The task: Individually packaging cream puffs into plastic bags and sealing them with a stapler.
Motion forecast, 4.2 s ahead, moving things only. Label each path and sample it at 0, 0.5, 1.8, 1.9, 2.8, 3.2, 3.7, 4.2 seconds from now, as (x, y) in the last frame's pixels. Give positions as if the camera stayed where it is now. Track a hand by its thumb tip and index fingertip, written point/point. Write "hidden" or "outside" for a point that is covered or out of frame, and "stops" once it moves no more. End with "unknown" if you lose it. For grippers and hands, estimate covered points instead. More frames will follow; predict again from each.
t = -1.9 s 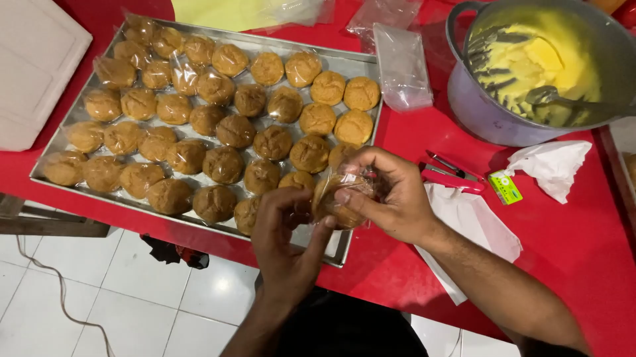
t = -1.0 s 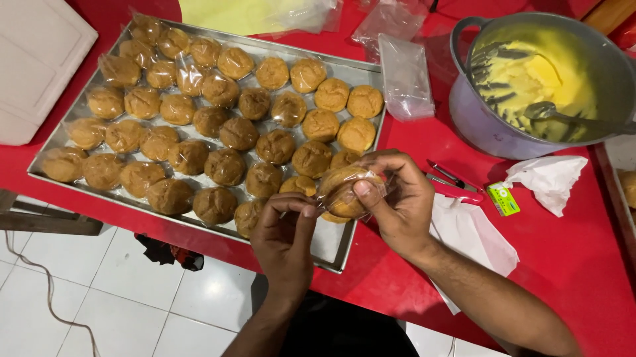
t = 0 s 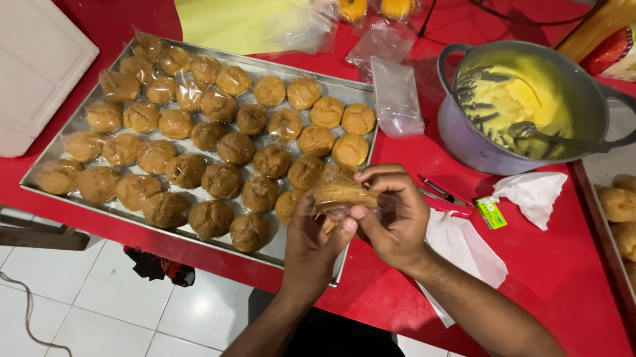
cream puff in clear plastic bag: (344, 194) (338, 190) (341, 187) (342, 187) (335, 210) (331, 212) (315, 207) (306, 210)
left hand: (354, 219)/(341, 186) (324, 203)/(323, 164) (315, 221)/(302, 195) (315, 216)/(307, 200) (310, 222)/(326, 183) (308, 223)/(323, 180) (293, 228)/(304, 170) (283, 233)/(295, 171)
right hand: (356, 207)/(371, 192) (348, 215)/(372, 191) (362, 195)/(374, 176) (363, 194)/(375, 174) (342, 234)/(366, 219) (343, 228)/(359, 216) (356, 205)/(371, 188) (385, 187)/(397, 171)

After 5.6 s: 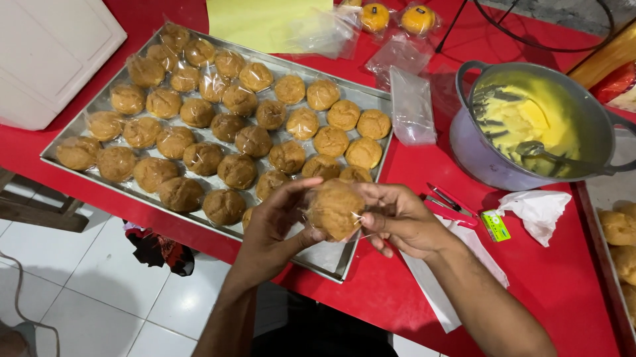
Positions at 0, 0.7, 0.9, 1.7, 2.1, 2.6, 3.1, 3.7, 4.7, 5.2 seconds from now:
cream puff in clear plastic bag: (337, 209) (342, 208) (336, 207) (344, 202) (344, 197) (340, 198) (344, 193) (342, 195) (336, 206) (334, 207)
left hand: (326, 234)/(319, 177) (306, 213)/(303, 184) (301, 209)/(296, 187) (290, 209)/(283, 198) (283, 206)/(278, 187) (288, 192)/(292, 185) (289, 194)/(289, 186) (317, 220)/(309, 176) (335, 245)/(321, 179) (329, 236)/(317, 181)
right hand: (360, 219)/(345, 188) (364, 211)/(349, 195) (351, 213)/(336, 186) (365, 197)/(344, 180) (364, 196)/(349, 176) (355, 195)/(342, 174) (359, 194)/(347, 171) (360, 192)/(348, 171) (350, 199)/(336, 183) (350, 208)/(341, 192)

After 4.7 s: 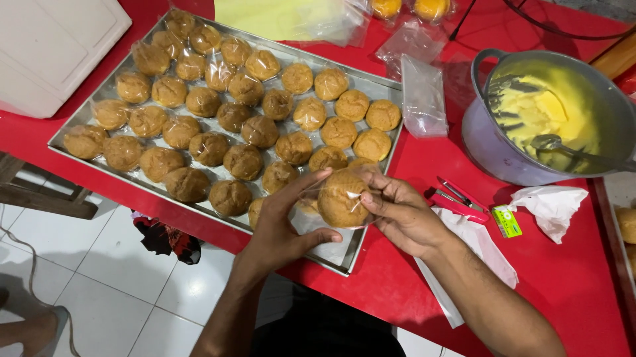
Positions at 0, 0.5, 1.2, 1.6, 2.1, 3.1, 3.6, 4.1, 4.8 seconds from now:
cream puff in clear plastic bag: (344, 198) (342, 200) (337, 206) (332, 209) (328, 213) (325, 214) (324, 215) (323, 219) (329, 218)
left hand: (343, 239)/(329, 171) (336, 229)/(325, 173) (331, 238)/(323, 174) (331, 241)/(323, 178) (329, 248)/(325, 184) (328, 249)/(324, 182) (337, 250)/(331, 183) (342, 255)/(332, 182) (340, 265)/(334, 187)
right hand: (358, 192)/(344, 175) (358, 201)/(349, 185) (354, 208)/(343, 192) (344, 215)/(338, 203) (341, 225)/(326, 205) (337, 212)/(337, 209) (339, 218)/(324, 201) (340, 224)/(329, 216) (349, 232)/(338, 192)

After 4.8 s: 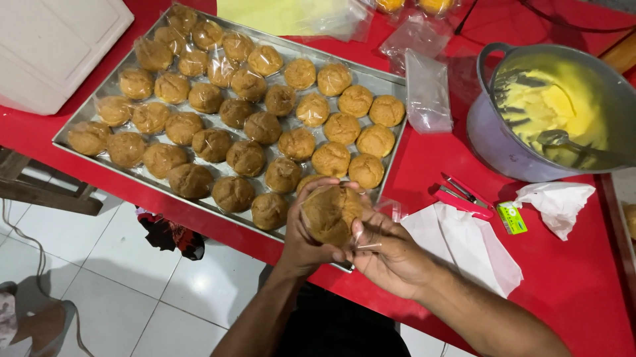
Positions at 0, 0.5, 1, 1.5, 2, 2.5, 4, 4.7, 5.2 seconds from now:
cream puff in clear plastic bag: (332, 214) (331, 217) (332, 219) (357, 213) (367, 213) (368, 210) (367, 251) (363, 238) (357, 226)
left hand: (344, 261)/(337, 183) (359, 257)/(347, 188) (344, 258)/(346, 191) (311, 233)/(311, 195) (329, 224)/(322, 212) (331, 226)/(328, 214) (341, 235)/(369, 229) (330, 231)/(365, 219) (325, 229)/(350, 202)
right hand: (352, 228)/(341, 188) (350, 235)/(363, 224) (351, 232)/(337, 210) (380, 231)/(343, 200) (391, 235)/(354, 211) (396, 233)/(351, 199) (390, 253)/(365, 226) (381, 223)/(370, 204) (386, 209)/(385, 216)

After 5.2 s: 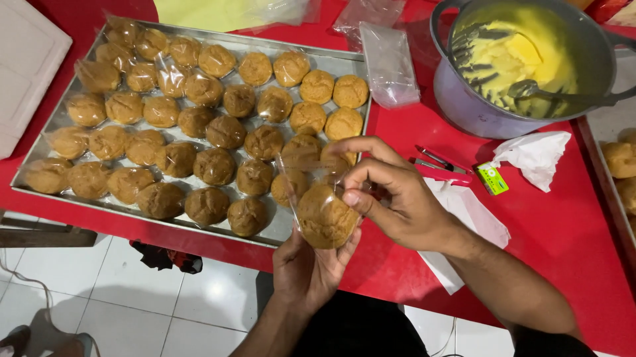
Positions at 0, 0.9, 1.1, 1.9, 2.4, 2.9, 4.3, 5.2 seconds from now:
cream puff in clear plastic bag: (327, 214) (317, 207) (317, 211) (328, 201) (324, 208) (320, 207) (320, 213) (320, 212)
left hand: (298, 223)/(322, 190) (289, 216)/(318, 187) (290, 220)/(317, 190) (300, 210)/(297, 189) (297, 176)/(300, 180) (284, 174)/(295, 184) (299, 194)/(312, 199) (293, 195)/(306, 200)
right hand: (346, 193)/(349, 200) (327, 234)/(314, 185) (342, 243)/(317, 179) (331, 222)/(318, 195) (325, 205)/(338, 212) (329, 198)/(321, 182) (333, 209)/(330, 189) (350, 203)/(348, 190)

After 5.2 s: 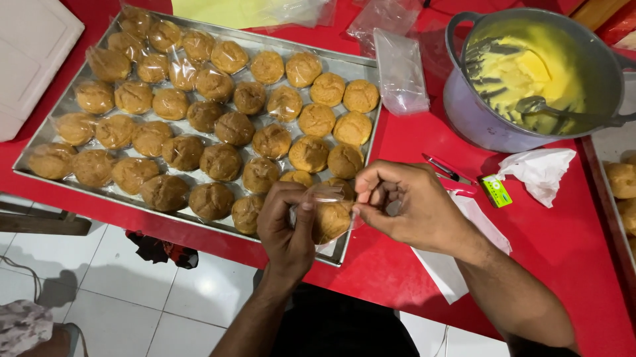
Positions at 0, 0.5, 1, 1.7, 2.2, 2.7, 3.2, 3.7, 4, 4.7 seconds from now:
cream puff in clear plastic bag: (329, 214) (334, 220) (331, 219) (327, 221) (327, 221) (328, 223) (324, 220) (315, 214) (314, 212) (284, 218)
left hand: (304, 196)/(315, 202) (321, 203)/(326, 212) (311, 190)/(322, 202) (305, 183)/(314, 199) (305, 186)/(316, 202) (308, 185)/(319, 202) (294, 179)/(307, 196) (282, 179)/(297, 193) (276, 178)/(291, 191) (264, 172)/(274, 181)
right hand: (359, 207)/(358, 194) (364, 217)/(354, 199) (357, 220)/(347, 202) (349, 234)/(344, 211) (350, 235)/(350, 226) (355, 250)/(359, 244) (345, 236)/(353, 210) (325, 200)/(325, 201) (319, 221)/(318, 185) (318, 225)/(319, 221)

